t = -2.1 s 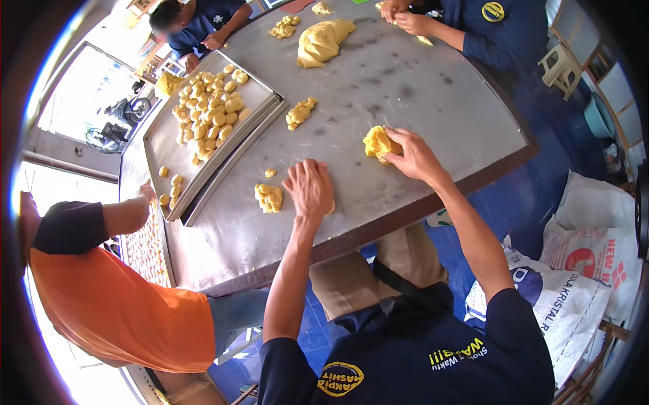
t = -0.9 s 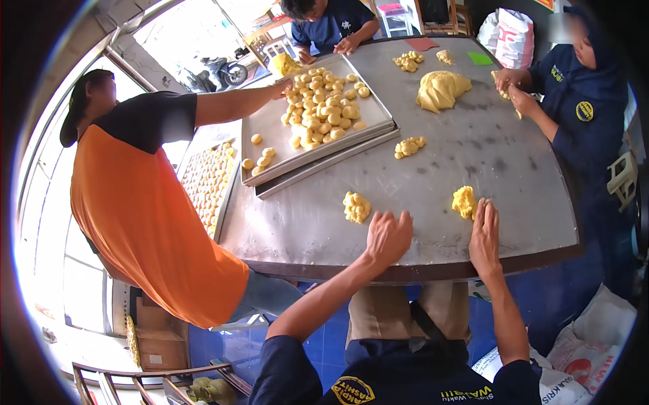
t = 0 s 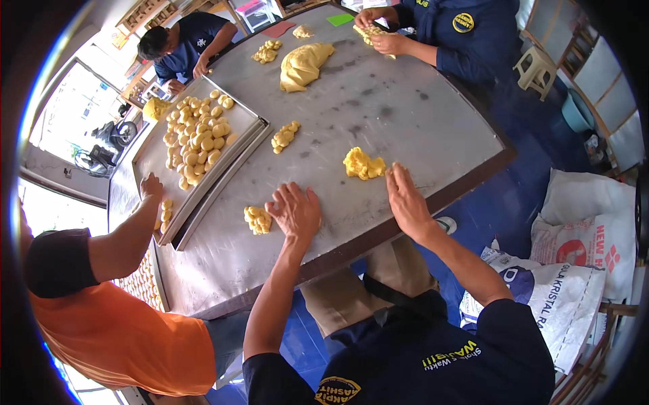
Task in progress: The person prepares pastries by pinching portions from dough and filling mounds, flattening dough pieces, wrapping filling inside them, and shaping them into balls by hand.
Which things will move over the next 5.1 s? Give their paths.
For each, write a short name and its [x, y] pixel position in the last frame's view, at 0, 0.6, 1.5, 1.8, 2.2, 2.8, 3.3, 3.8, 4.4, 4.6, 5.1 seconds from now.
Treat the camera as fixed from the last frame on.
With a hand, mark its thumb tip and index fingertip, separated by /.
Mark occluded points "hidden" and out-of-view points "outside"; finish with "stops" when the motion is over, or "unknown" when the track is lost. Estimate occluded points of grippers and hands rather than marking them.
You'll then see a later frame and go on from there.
small round pastry dough piece: hidden [321, 214] [326, 224] [333, 223] [305, 219] [302, 226] [302, 226] hidden hidden hidden hidden
left hand: [306, 191]/[297, 188] [310, 211]/[310, 206] [341, 223]/[334, 213] [346, 220]/[338, 214] [299, 208]/[312, 210] [296, 220]/[291, 214] [291, 197]/[289, 192] [261, 212]/[259, 206] [316, 219]/[307, 213] [319, 193]/[303, 191] [310, 189]/[304, 185]
right hand: [399, 192]/[393, 170] [339, 222]/[330, 202] [334, 214]/[329, 195] [339, 205]/[331, 186] [373, 177]/[369, 165] [375, 182]/[372, 169] [376, 185]/[373, 166] [373, 176]/[362, 159] [385, 161]/[377, 141] [392, 174]/[381, 155] [400, 165]/[391, 150]

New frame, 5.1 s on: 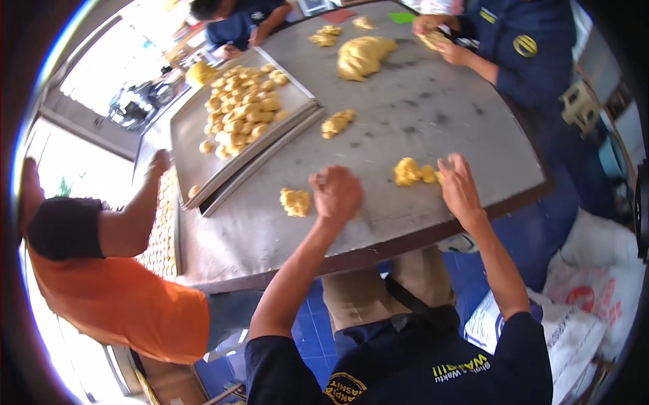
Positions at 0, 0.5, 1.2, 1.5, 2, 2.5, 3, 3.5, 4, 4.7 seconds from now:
yellow filling mound: [412, 173] [412, 174] [415, 173] [415, 173] [415, 173] [415, 173] [415, 173] [434, 179] [413, 172] [414, 170]
small round pastry dough piece: hidden [353, 213] [388, 207] [356, 216] [354, 216] [370, 224] [360, 221] [349, 218] [348, 218] hidden
left hand: [355, 181]/[350, 176] [349, 207]/[342, 202] [378, 198]/[383, 199] [368, 212]/[363, 210] [371, 217]/[367, 212] [386, 222]/[375, 209] [377, 211]/[372, 212] [347, 210]/[353, 209] [342, 208]/[343, 212] [304, 206]/[291, 190]
right hand: [448, 176]/[441, 159] [442, 176]/[439, 169] [412, 214]/[405, 191] [368, 225]/[364, 221] [367, 228]/[358, 217] [376, 220]/[367, 195] [380, 198]/[365, 182] [444, 187]/[443, 167] [418, 184]/[419, 169] [421, 176]/[421, 154]

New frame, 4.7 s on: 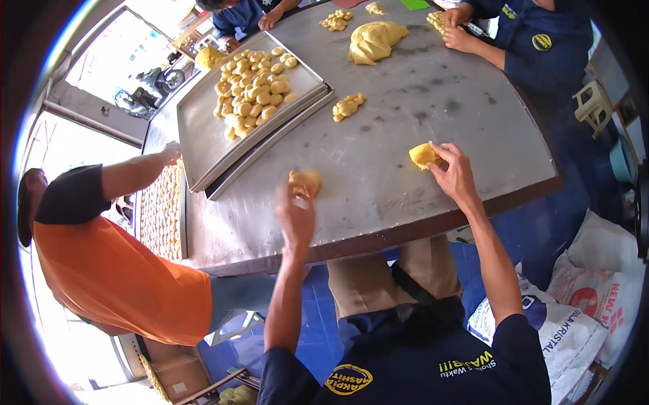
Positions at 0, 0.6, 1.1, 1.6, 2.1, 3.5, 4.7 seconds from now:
small round pastry dough piece: hidden hidden hidden hidden [292, 202] hidden [368, 210]
left hand: [312, 190]/[299, 173] [278, 189]/[278, 185] [293, 168]/[297, 166] [293, 180]/[288, 184] [292, 200]/[293, 190] [351, 185]/[347, 172] [382, 205]/[372, 196]
right hand: [430, 163]/[431, 141] [441, 166]/[435, 151] [441, 171]/[444, 151] [433, 154]/[428, 143] [439, 170]/[431, 150] [397, 201]/[388, 189] [378, 209]/[371, 200]

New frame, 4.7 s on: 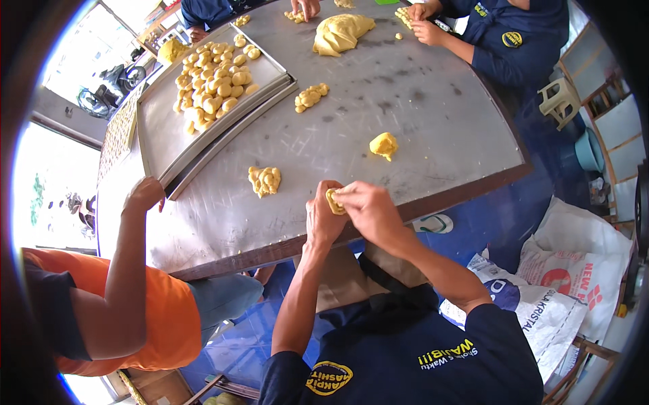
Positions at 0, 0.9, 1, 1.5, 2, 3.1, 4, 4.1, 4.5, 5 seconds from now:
yellow filling mound: [383, 146] [382, 152] [387, 160] [387, 152] stops
small round pastry dough piece: [335, 200] [319, 197] [312, 186] [314, 195] [310, 196] hidden hidden hidden hidden hidden
left hand: [349, 194]/[338, 186] [305, 178]/[326, 193] [311, 181]/[321, 179] [316, 190]/[314, 189] [301, 149]/[296, 151] [250, 173]/[253, 176] [299, 199]/[296, 182] [316, 200]/[311, 189] [331, 162]/[323, 146] [319, 168]/[309, 156]
right hand: [346, 198]/[338, 190] [394, 153]/[390, 139] [400, 167]/[397, 150] [396, 163]/[399, 148] [394, 162]/[394, 147] [409, 149]/[400, 136] [416, 165]/[412, 143] [412, 169]/[404, 149] [410, 153]/[400, 141] [418, 179]/[406, 160]

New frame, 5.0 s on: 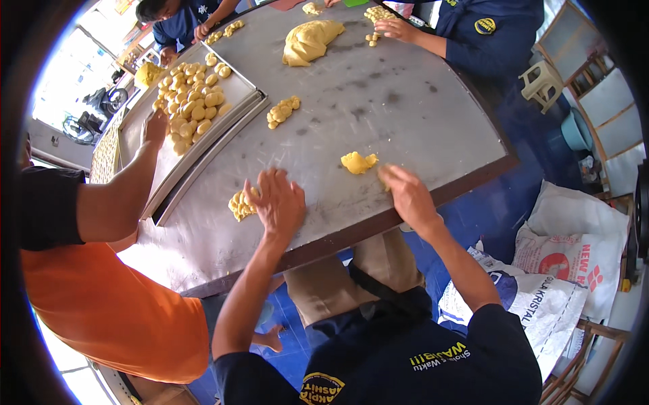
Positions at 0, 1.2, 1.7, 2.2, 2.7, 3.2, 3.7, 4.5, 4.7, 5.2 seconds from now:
yellow filling mound: [357, 162] [357, 162] [357, 162] [367, 159] [376, 156] [381, 155] [375, 157] [372, 154] [372, 157] [374, 152]
clump of small dough pieces: [242, 205] [242, 205] [242, 205] [242, 205] [242, 205] [242, 205] [242, 205] [250, 202] [247, 200] [254, 196]
small round pastry dough piece: hidden [318, 213] [321, 209] [314, 209] [307, 209] [300, 209] [308, 216] hidden hidden hidden
left hand: [296, 183]/[286, 172] [331, 206]/[320, 201] [335, 207]/[326, 195] [319, 189]/[327, 199] [314, 202]/[312, 199] [284, 185]/[286, 185] [302, 216]/[297, 201] [231, 196]/[231, 199] [221, 195]/[231, 194] [244, 199]/[241, 204]
right hand: [398, 184]/[384, 166] [325, 213]/[311, 202] [328, 201]/[316, 181] [355, 160]/[340, 147] [385, 161]/[386, 148] [395, 162]/[393, 152] [381, 164]/[380, 141] [386, 154]/[373, 143] [387, 166]/[377, 146] [389, 155]/[381, 142]

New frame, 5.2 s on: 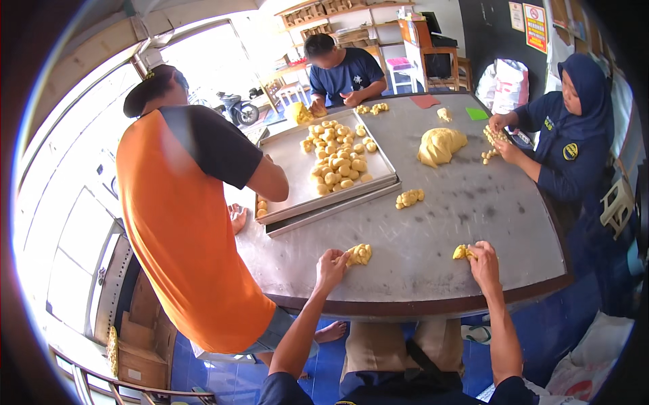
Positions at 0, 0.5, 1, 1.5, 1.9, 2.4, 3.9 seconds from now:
small round pastry dough piece: hidden hidden hidden hidden [394, 284] [394, 284] [412, 283]
left hand: [349, 253]/[344, 256] [346, 240]/[343, 244] [342, 281]/[347, 274] [404, 267]/[393, 257] [409, 256]/[405, 244] [392, 265]/[387, 257] [423, 286]/[420, 276]
right hand: [472, 258]/[468, 245] [471, 257]/[466, 251] [471, 256]/[469, 241] [474, 263]/[470, 245] [479, 255]/[475, 242] [496, 275]/[493, 256] [419, 278]/[422, 259]

